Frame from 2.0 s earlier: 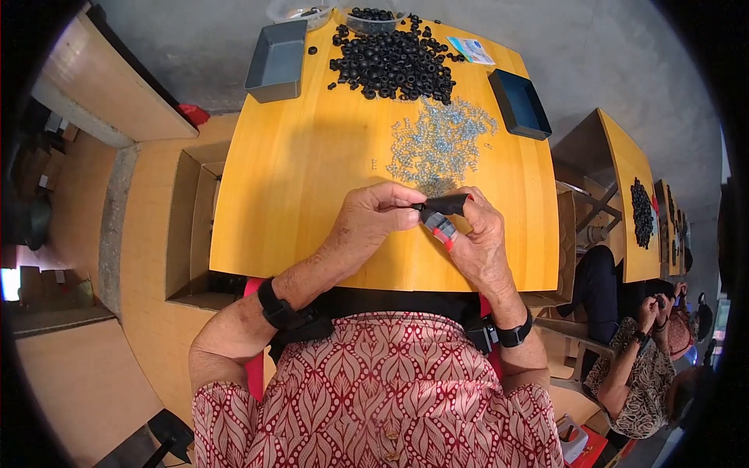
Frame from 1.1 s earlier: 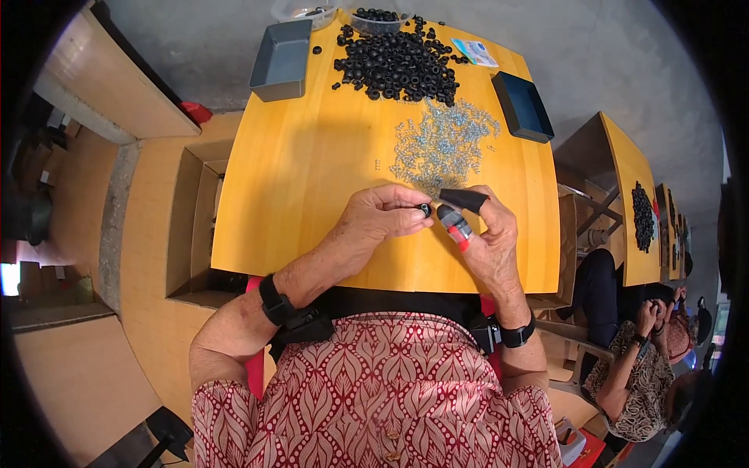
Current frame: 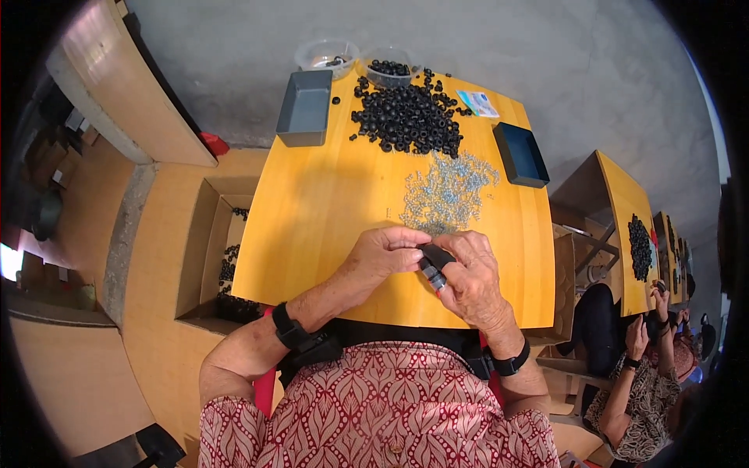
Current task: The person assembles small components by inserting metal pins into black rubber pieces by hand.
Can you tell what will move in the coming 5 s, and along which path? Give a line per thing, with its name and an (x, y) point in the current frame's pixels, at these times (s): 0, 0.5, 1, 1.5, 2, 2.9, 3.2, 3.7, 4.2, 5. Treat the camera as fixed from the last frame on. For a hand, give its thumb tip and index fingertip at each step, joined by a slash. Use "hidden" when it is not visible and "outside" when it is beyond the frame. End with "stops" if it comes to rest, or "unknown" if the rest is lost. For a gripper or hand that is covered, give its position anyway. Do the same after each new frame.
black rubber cap: (420, 247) (390, 221) (384, 218) (372, 202) (405, 210) (426, 222) (431, 229) (432, 234) (433, 235) (436, 238)
small black rubber piece: hidden hidden hidden (387, 195) (406, 208) (440, 231) (442, 239) (445, 243) (445, 244) (453, 247)
left hand: (421, 255)/(426, 242) (385, 226)/(391, 214) (380, 220)/(386, 209) (369, 210)/(373, 195) (407, 219)/(406, 203) (428, 232)/(428, 214) (431, 240)/(432, 222) (434, 243)/(436, 225) stops
right hand: (435, 272)/(446, 270) (436, 173)/(436, 164) (372, 142)/(370, 134) (397, 195)/(403, 186) (427, 234)/(433, 229) (448, 243)/(446, 225) (448, 254)/(448, 236) (446, 260)/(451, 240) (447, 259)/(451, 241) (451, 259)/(459, 243)

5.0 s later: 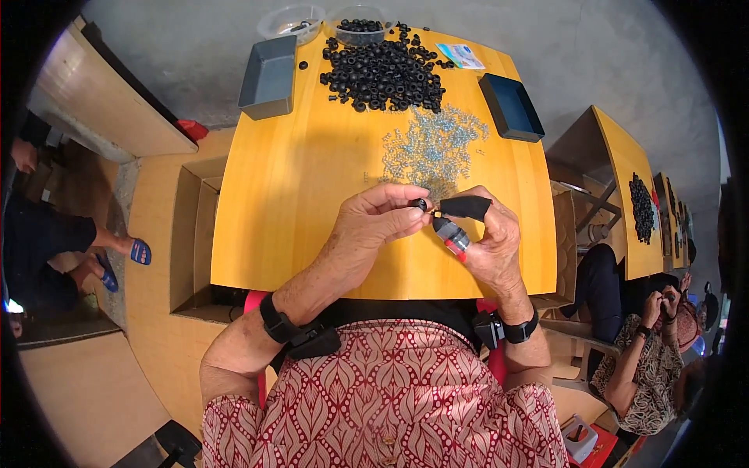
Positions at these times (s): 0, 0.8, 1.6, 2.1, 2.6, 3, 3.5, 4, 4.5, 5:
black rubber cap: (418, 205) (427, 219) (424, 220) (423, 217) stops
left hand: (416, 213)/(422, 192) (426, 228)/(432, 211) (424, 226)/(429, 211) (422, 223)/(426, 210) (420, 222)/(424, 215) (420, 213)/(426, 213) (420, 205)/(428, 210) (420, 214)/(427, 216) (415, 209)/(422, 212) (417, 207)/(425, 211)
right hand: (436, 226)/(444, 209) (448, 234)/(452, 215) (450, 235)/(443, 220) (435, 241)/(434, 211) (428, 240)/(431, 214) (427, 235)/(434, 193) (430, 231)/(437, 200) (420, 238)/(435, 225) (414, 231)/(424, 200) (418, 228)/(426, 195)

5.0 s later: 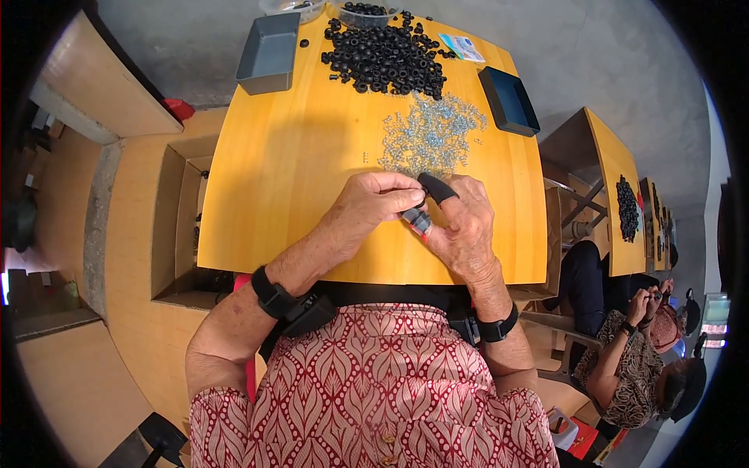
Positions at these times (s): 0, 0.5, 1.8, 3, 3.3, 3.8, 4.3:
black rubber cap: (421, 198) (421, 199) (418, 208) (397, 201) (383, 203) (418, 187) (391, 164)
left hand: (417, 190)/(423, 195) (415, 203)/(418, 200) (413, 204)/(410, 210) (391, 150)/(417, 160) (381, 139)/(426, 161) (387, 149)/(406, 155) (385, 156)/(392, 140)
right hand: (415, 212)/(426, 179) (421, 220)/(438, 210) (415, 220)/(427, 199) (396, 210)/(408, 196) (380, 213)/(390, 198) (408, 195)/(424, 181) (407, 195)/(415, 161)

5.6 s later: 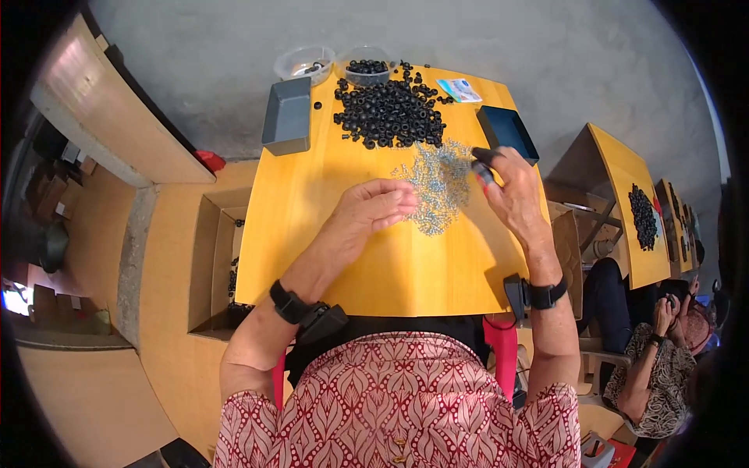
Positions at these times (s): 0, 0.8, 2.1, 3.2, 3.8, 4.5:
black rubber cap: hidden (417, 126) (417, 205) stops
left hand: (403, 196)/(414, 193) (397, 198)/(407, 195) (409, 206)/(413, 200) stops
right hand: (485, 171)/(483, 157) (419, 129)/(413, 115) (424, 223)/(424, 195) (429, 223)/(427, 203) stops

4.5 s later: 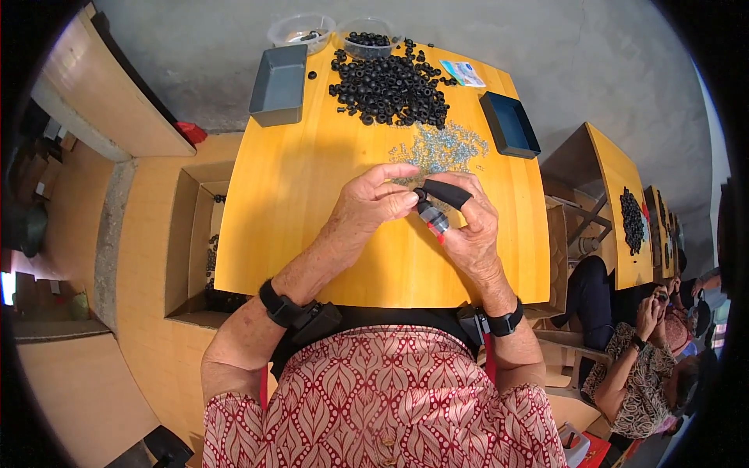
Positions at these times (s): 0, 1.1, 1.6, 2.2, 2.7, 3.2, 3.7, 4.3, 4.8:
black rubber cap: (419, 194) (409, 193) (414, 196) (435, 213) (428, 212) (426, 210) (425, 204) (368, 190) (369, 187)
small metal pin: hidden hidden (481, 168) (461, 187) (435, 212) hidden hidden hidden hidden
left hand: (410, 193)/(416, 172) (404, 193)/(406, 190) (410, 200)/(413, 194) (423, 221)/(428, 208) (423, 218)/(428, 209) (424, 218)/(429, 207) (422, 207)/(428, 202) (362, 192)/(372, 190) (361, 188)/(371, 185)
right hand: (424, 210)/(427, 188) (489, 173)/(491, 160) (484, 176)/(488, 166) (446, 228)/(447, 213) (444, 227)/(442, 204) (441, 231)/(441, 212) (446, 232)/(439, 217) (375, 113)/(375, 105) (364, 111)/(359, 105)

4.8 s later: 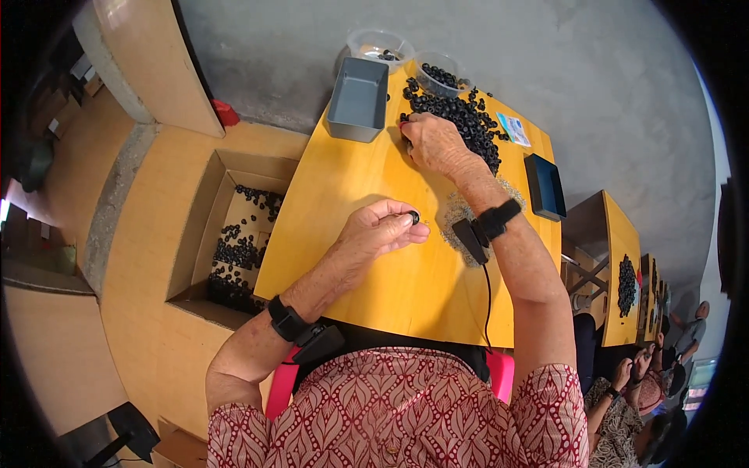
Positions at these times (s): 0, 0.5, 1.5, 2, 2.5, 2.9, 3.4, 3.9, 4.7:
black rubber cap: (413, 216) (428, 207) (458, 235) (457, 243) (458, 246) (464, 256) (466, 263) stops
small black rubber piece: hidden (445, 222) (465, 247) (466, 256) (465, 260) (477, 263) stops
left hand: (407, 216)/(414, 215) (422, 209)/(428, 204) (457, 240)/(458, 231) (456, 251)/(459, 239) (457, 253)/(458, 242) (458, 257)/(465, 251) (461, 264)/(468, 261) (463, 266)/(467, 261) (464, 270)/(468, 266)
right hand: (415, 141)/(410, 134) (445, 237)/(448, 216) (461, 262)/(473, 243) (464, 270)/(475, 253) (465, 275)/(474, 259) (475, 277)/(484, 259) (478, 280)/(487, 261) (480, 279)/(483, 265) (478, 283)/(481, 265)

